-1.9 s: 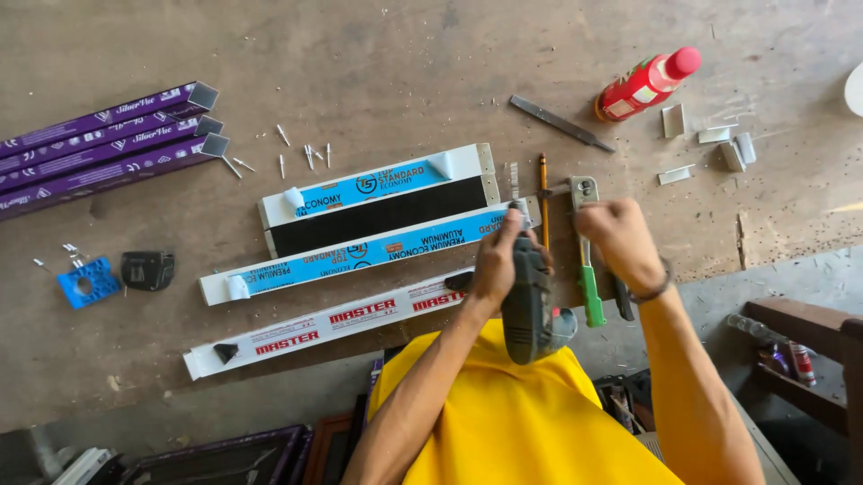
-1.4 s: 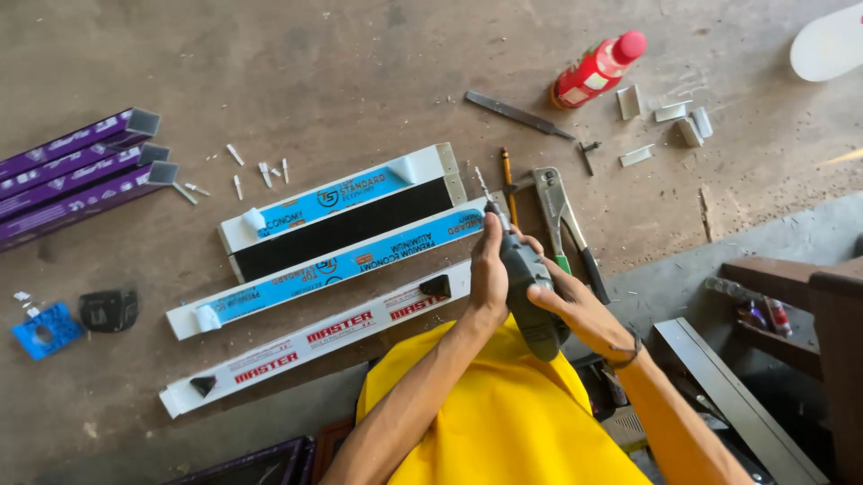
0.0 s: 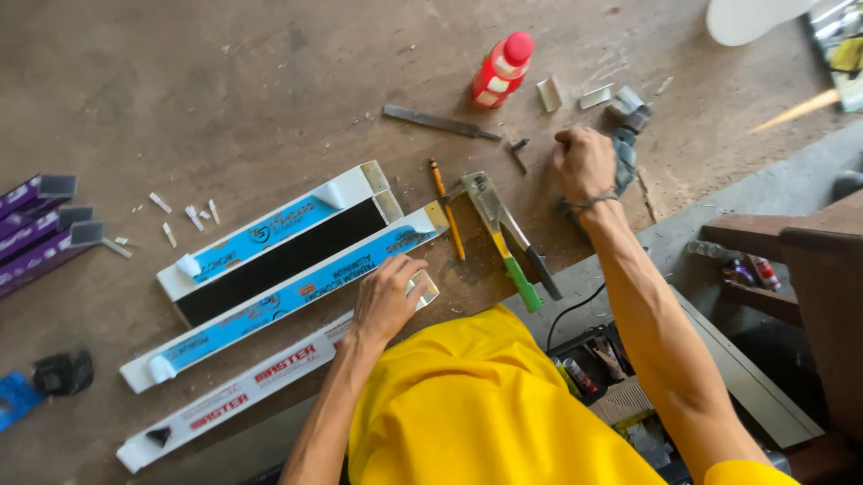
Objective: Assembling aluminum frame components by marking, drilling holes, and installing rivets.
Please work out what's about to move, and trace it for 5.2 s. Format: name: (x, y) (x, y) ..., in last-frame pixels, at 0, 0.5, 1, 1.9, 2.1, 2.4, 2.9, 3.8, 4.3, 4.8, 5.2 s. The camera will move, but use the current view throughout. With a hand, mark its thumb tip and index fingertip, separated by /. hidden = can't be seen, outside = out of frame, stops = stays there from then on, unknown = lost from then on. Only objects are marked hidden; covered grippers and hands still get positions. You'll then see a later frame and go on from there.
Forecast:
white aluminum profile with red MASTER lettering: (276, 372) (278, 376) (286, 377) (290, 394) (292, 395) (285, 388) (299, 390) (289, 394) (291, 394) (293, 395) (311, 391)
yellow pencil: (448, 210) (448, 210) (448, 210) (448, 210) (448, 196) (472, 235) (454, 320) (448, 322) (451, 326) (458, 323) (605, 330)
small aluminum angle bracket: (526, 193) (447, 285) (443, 311) (441, 333) (444, 332) (433, 316) (445, 336) (440, 343) (442, 346) (444, 344) (443, 328)
left hand: (426, 284)/(427, 268) (417, 342)/(430, 273) (427, 338)/(436, 324) (435, 347)/(446, 341) (434, 347)/(444, 341) (421, 331)/(435, 325) (433, 345)/(445, 337) (425, 352)/(440, 345) (427, 353)/(441, 347) (429, 353)/(445, 347) (422, 364)/(440, 335)
right hand: (558, 145)/(555, 139) (455, 282)/(442, 278) (445, 251)/(440, 240) (446, 211)/(461, 216) (455, 208)/(465, 214) (485, 244)/(495, 239) (447, 359)/(422, 298) (448, 359)/(422, 299) (451, 362)/(422, 301) (451, 364)/(426, 301) (610, 321)/(535, 313)

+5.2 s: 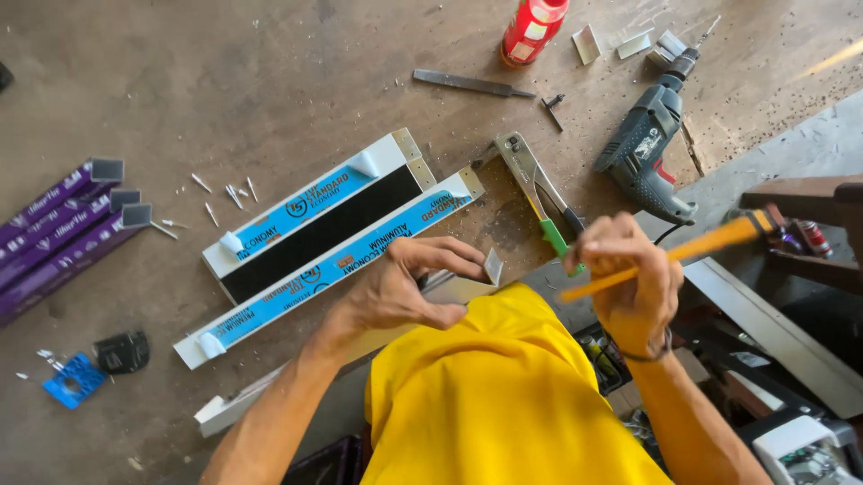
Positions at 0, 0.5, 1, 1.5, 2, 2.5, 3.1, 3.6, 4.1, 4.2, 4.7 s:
white aluminum profile with red MASTER lettering: (357, 346) (373, 296) (379, 294) (378, 295) (379, 297) (384, 296) (313, 316) (317, 308) stops
yellow pencil: (670, 255) (543, 350) (528, 352) (553, 354) (549, 358) (598, 345) (590, 226) (550, 295) (555, 137) (557, 130) (557, 130)
small aluminum angle bracket: (494, 267) (473, 234) (479, 233) (474, 230) (478, 234) (483, 239) (545, 218) (493, 269) (467, 312) (463, 311) (460, 313)
left hand: (469, 313)/(488, 281) (434, 272)/(454, 229) (443, 270)/(465, 227) (437, 272)/(457, 228) (442, 278)/(464, 232) (443, 277)/(465, 236) (465, 256)/(467, 229) (498, 297)/(486, 255) (469, 321)/(469, 309) (465, 317)/(466, 310) (466, 312)/(469, 306)
right hand: (668, 257)/(585, 257) (505, 321)/(491, 281) (492, 318)/(480, 285) (518, 318)/(507, 284) (510, 315)/(500, 284) (553, 322)/(534, 288) (547, 213)/(552, 213) (499, 271)/(498, 263) (544, 154)/(562, 154) (585, 151)/(597, 108) (609, 169)/(662, 111)

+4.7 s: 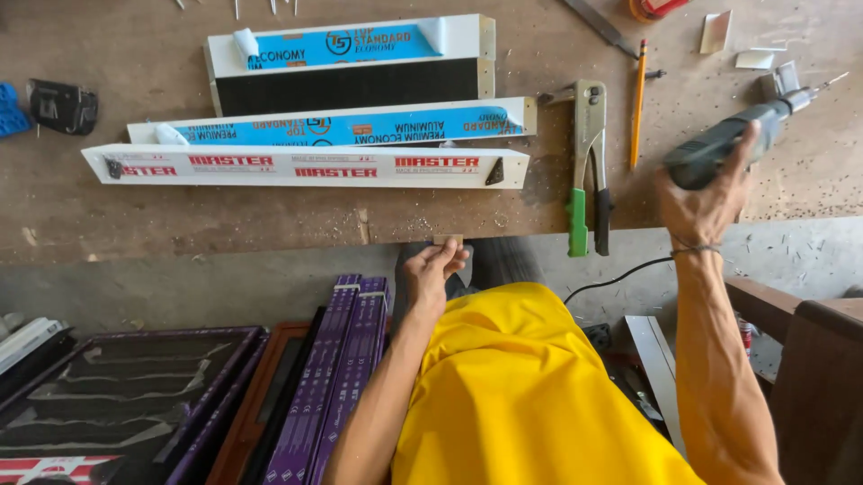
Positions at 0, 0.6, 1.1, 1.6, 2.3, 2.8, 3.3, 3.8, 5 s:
gray electric drill: (728, 143) (527, 324) (464, 298) (461, 291) (437, 267) (435, 260) (438, 256) (441, 257) (444, 271)
right hand: (668, 166)/(760, 125) (527, 373)/(556, 302) (479, 357)/(496, 284) (473, 353)/(491, 280) (460, 322)/(466, 250) (461, 313)/(466, 247) (465, 310)/(466, 244) (469, 310)/(470, 244) (462, 335)/(455, 264)

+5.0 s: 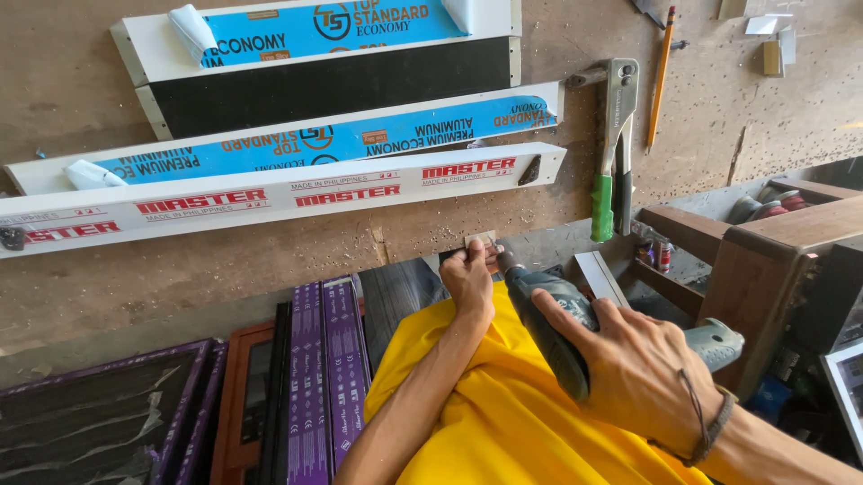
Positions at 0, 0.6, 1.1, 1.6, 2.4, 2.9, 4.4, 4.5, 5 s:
gray electric drill: (560, 317) (564, 317) (568, 315) (577, 316) (589, 323) (599, 324) (549, 335) stops
right hand: (562, 368)/(537, 292) (564, 362)/(533, 295) (565, 355)/(530, 297) (571, 361)/(533, 301) (589, 355)/(538, 308) (600, 363)/(559, 302) (560, 375)/(548, 304) stops

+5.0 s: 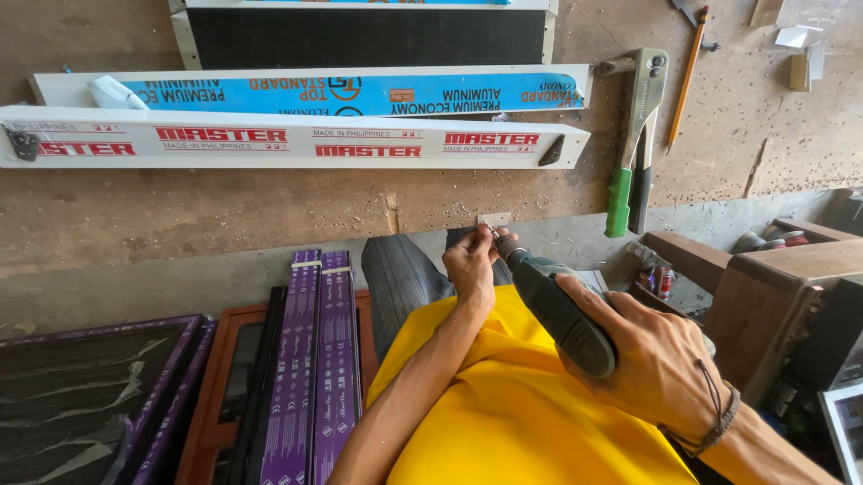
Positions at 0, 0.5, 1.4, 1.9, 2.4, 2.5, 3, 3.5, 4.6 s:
gray electric drill: (561, 310) (549, 296) (550, 289) (558, 293) (558, 298) (554, 300) (553, 297) (551, 295) (561, 287)
left hand: (488, 225)/(499, 228) (503, 227)/(499, 224) (505, 222)/(506, 230) (512, 228)/(502, 229) (504, 240)/(507, 230) (508, 235)/(504, 232) (507, 234)/(506, 236) (504, 225)/(505, 228) (503, 224)/(506, 228)
right hand: (568, 351)/(558, 277) (562, 342)/(544, 262) (571, 339)/(546, 254) (577, 342)/(554, 260) (569, 344)/(553, 265) (571, 350)/(550, 263) (569, 350)/(540, 270) (569, 353)/(537, 272) (573, 346)/(524, 271)

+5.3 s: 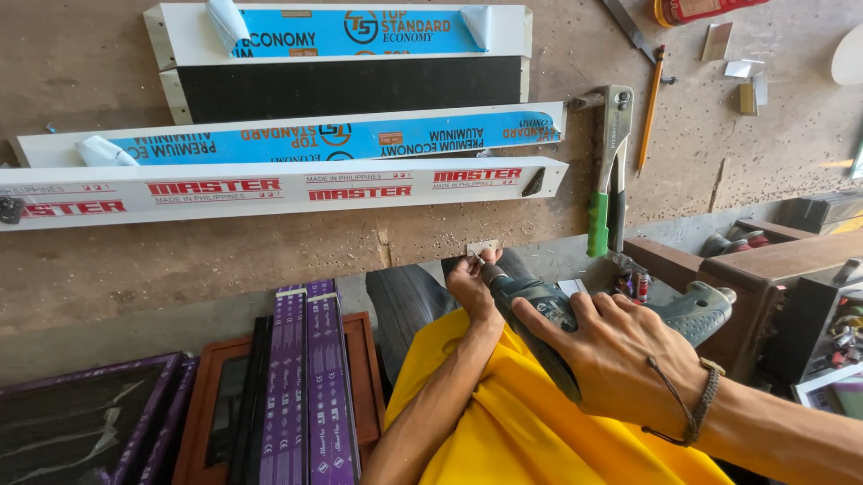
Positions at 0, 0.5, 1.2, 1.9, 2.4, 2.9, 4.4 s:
gray electric drill: (556, 317) (556, 315) (563, 313) (707, 174) (689, 163) stops
white aluminum profile with red MASTER lettering: (286, 191) (286, 191) (286, 191) (286, 191) (286, 191) (290, 181) (303, 219)
small aluminum angle bracket: (481, 248) (483, 246) (486, 247) (444, 263) (595, 217) (618, 203) hidden
left hand: (497, 257)/(494, 255) (494, 248)/(497, 253) (493, 246)/(496, 250) (461, 266)/(448, 269) (588, 235)/(600, 232) (536, 200)/(558, 154) (535, 220)/(541, 213)
right hand: (572, 365)/(516, 302) (579, 363)/(517, 302) (576, 359)/(536, 297) (698, 215)/(768, 170) (668, 213)/(712, 177) (616, 210)/(621, 203) outside

